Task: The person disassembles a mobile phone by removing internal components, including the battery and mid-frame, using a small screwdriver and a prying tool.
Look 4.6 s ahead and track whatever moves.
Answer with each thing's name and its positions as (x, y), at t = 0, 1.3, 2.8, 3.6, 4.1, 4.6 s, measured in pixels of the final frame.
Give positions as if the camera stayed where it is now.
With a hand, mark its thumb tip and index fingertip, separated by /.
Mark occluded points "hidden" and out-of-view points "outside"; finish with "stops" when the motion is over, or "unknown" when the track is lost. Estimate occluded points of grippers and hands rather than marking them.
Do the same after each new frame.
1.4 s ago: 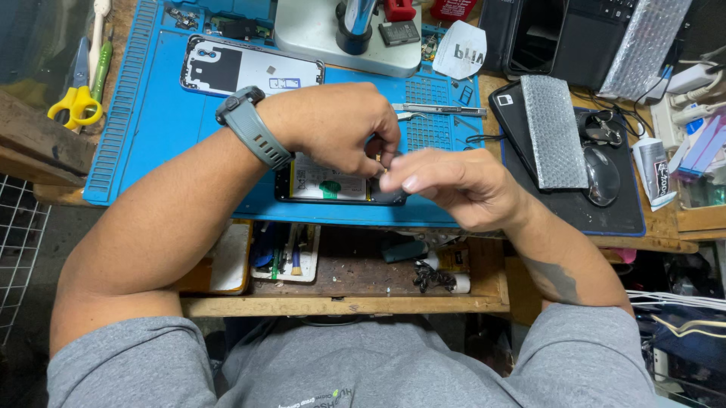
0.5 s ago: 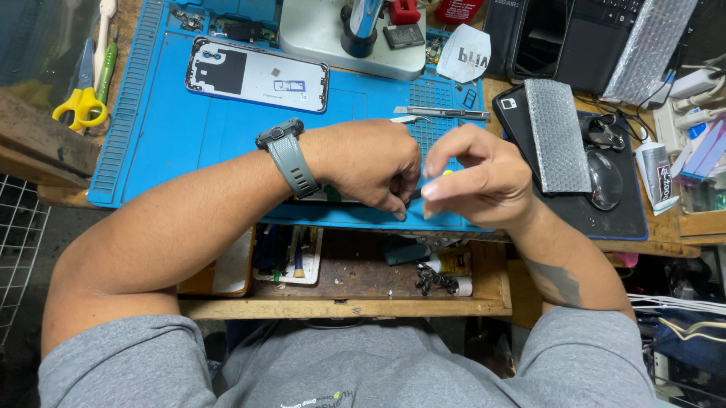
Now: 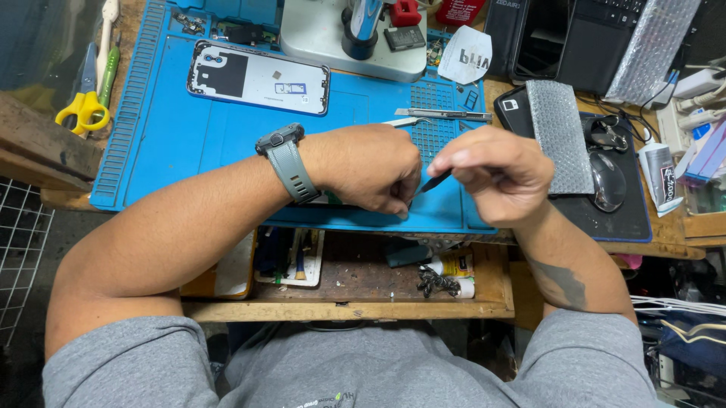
opened phone with exposed battery: (336, 201) (336, 201) (336, 201) (336, 201) (336, 201) (345, 174)
small black screwdriver with yellow cap: (440, 178) (404, 182) (400, 164) (450, 106) (417, 111) (419, 115)
left hand: (398, 217)/(396, 208) (302, 77)/(295, 65) (375, 207)/(366, 190) (371, 192)/(355, 187) (342, 162)/(336, 112) (351, 213)/(339, 160)
right hand: (454, 163)/(452, 157) (402, 195)/(411, 175) (397, 179)/(382, 154) (424, 126)/(427, 88) (391, 179)/(396, 125) (382, 241)/(376, 176)

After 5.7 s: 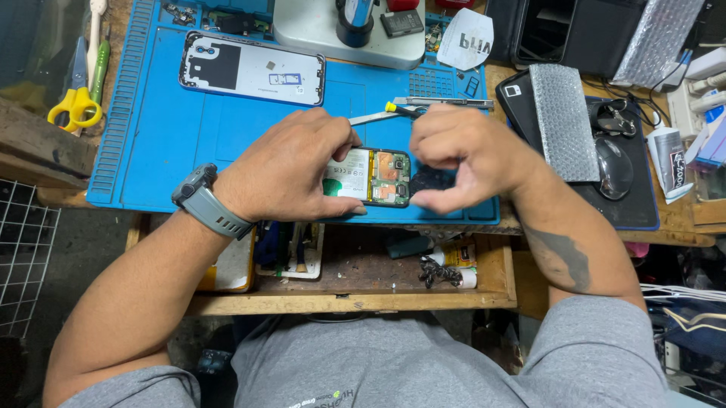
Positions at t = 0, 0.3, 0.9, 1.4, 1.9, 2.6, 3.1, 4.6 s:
opened phone with exposed battery: (345, 176) (343, 171) (343, 169) (342, 165) (342, 165) (342, 165) (342, 168) (370, 129)
black plastic motherboard cover: (432, 184) (431, 194) (432, 177) (394, 135) (383, 143) (264, 64) (270, 69) (270, 69)
left hand: (355, 209)/(344, 155) (352, 202)/(336, 151) (355, 204)/(342, 147) (363, 175)/(363, 98) (360, 167)/(361, 118) (248, 84)/(230, 49) (340, 204)/(334, 149) (378, 173)/(360, 110)
right hand: (421, 201)/(453, 164) (449, 204)/(460, 149) (445, 182)/(436, 158) (417, 127)/(405, 104) (409, 133)/(397, 111) (417, 110)/(414, 83) (417, 109)/(417, 82) (409, 135)/(391, 138)

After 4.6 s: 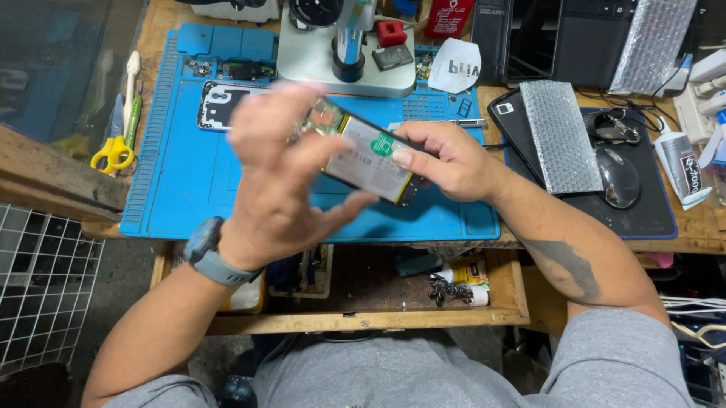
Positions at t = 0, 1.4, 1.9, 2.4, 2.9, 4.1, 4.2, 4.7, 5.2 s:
opened phone with exposed battery: (358, 153) (342, 193) (336, 195) (334, 196) (331, 197) (324, 205) stops
small black screwdriver with yellow cap: hidden (408, 138) (421, 118) (404, 140) (402, 149) (400, 151) (399, 152) (405, 160) (397, 160)
left hand: (368, 193)/(341, 139) (364, 225)/(346, 165) (349, 225)/(332, 174) (344, 227)/(331, 176) (344, 226)/(331, 175) (388, 185)/(385, 170) (390, 184)/(385, 173) (373, 139)/(365, 129) (292, 88)/(284, 80)
right hand: (401, 156)/(386, 159) (416, 144)/(418, 134) (426, 132)/(433, 75) (408, 148)/(408, 108) (398, 168)/(403, 136) (415, 143)/(407, 113) (405, 161)/(404, 133) (414, 152)/(415, 118) (403, 163)/(401, 135)

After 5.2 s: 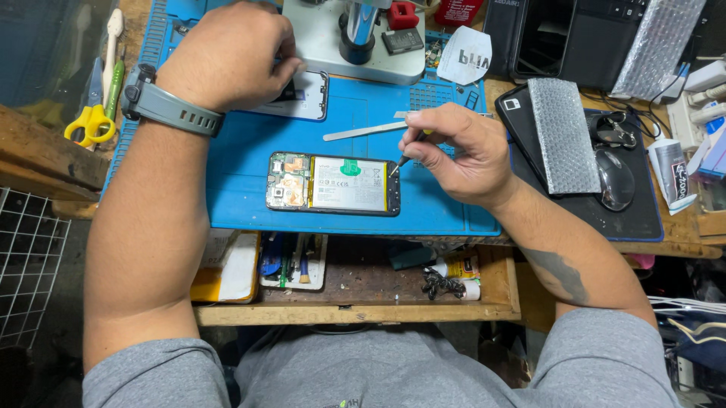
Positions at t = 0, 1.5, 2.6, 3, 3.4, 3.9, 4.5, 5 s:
left hand: (292, 67)/(284, 58) (363, 149)/(369, 142) (388, 183)/(388, 169) (384, 182)/(389, 165) (384, 145)/(376, 141) (389, 178)/(385, 164) (288, 98)/(285, 95) (329, 102)/(319, 94)
right hand: (409, 151)/(410, 121) (414, 154)/(396, 128) (412, 146)/(411, 115) (435, 127)/(436, 100) (418, 141)/(418, 114) (426, 137)/(430, 110) (421, 135)/(422, 114) (408, 146)/(418, 125)

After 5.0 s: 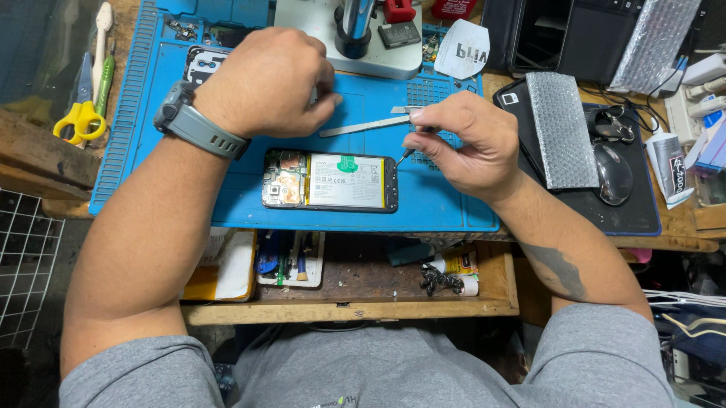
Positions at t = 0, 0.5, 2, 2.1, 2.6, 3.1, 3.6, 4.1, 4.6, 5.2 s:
small black screwdriver with yellow cap: (413, 147) (408, 152) (408, 146) (409, 141) (413, 137) (435, 135) (412, 150) (406, 159) (408, 149) (411, 157)
left hand: (327, 99)/(316, 90) (361, 129)/(354, 123) (381, 170)/(390, 156) (389, 179)/(394, 161) (397, 176)/(394, 162) (390, 159)/(388, 150) (284, 74)/(276, 58) (291, 89)/(282, 82) (370, 158)/(380, 152) (386, 190)/(389, 176)
right hand: (406, 143)/(416, 121) (408, 144)/(406, 133) (403, 136)/(402, 112) (423, 144)/(408, 122) (421, 127)/(413, 97) (443, 126)/(446, 87) (409, 148)/(410, 123) (411, 156)/(404, 144) (423, 151)/(406, 126) (417, 162)/(409, 139)

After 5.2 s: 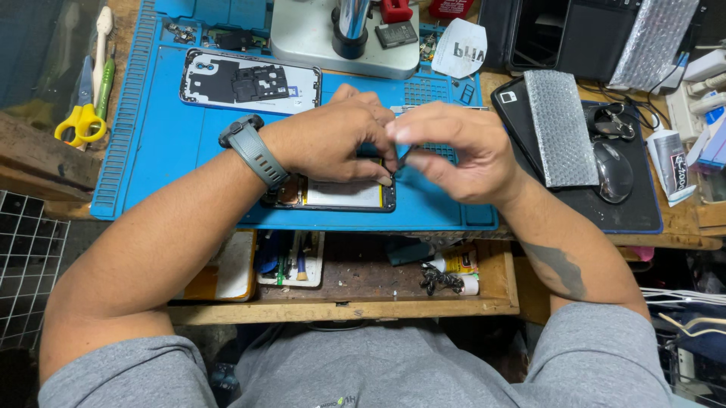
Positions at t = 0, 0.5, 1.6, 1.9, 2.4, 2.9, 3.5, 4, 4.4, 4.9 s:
left hand: (382, 190)/(385, 177) (389, 189)/(386, 178) (293, 73)/(279, 64) (280, 87)/(280, 75) (290, 99)/(292, 85) (350, 147)/(362, 139) (375, 188)/(383, 175) (379, 195)/(384, 180) (381, 193)/(383, 180) (385, 193)/(379, 175)
right hand: (411, 162)/(403, 140) (415, 158)/(409, 132) (400, 161)/(398, 136) (400, 166)/(399, 141) (396, 169)/(404, 149) (400, 182)/(395, 154) (412, 169)/(405, 150) (407, 154)/(396, 135) (413, 170)/(399, 151) (415, 164)/(399, 135)

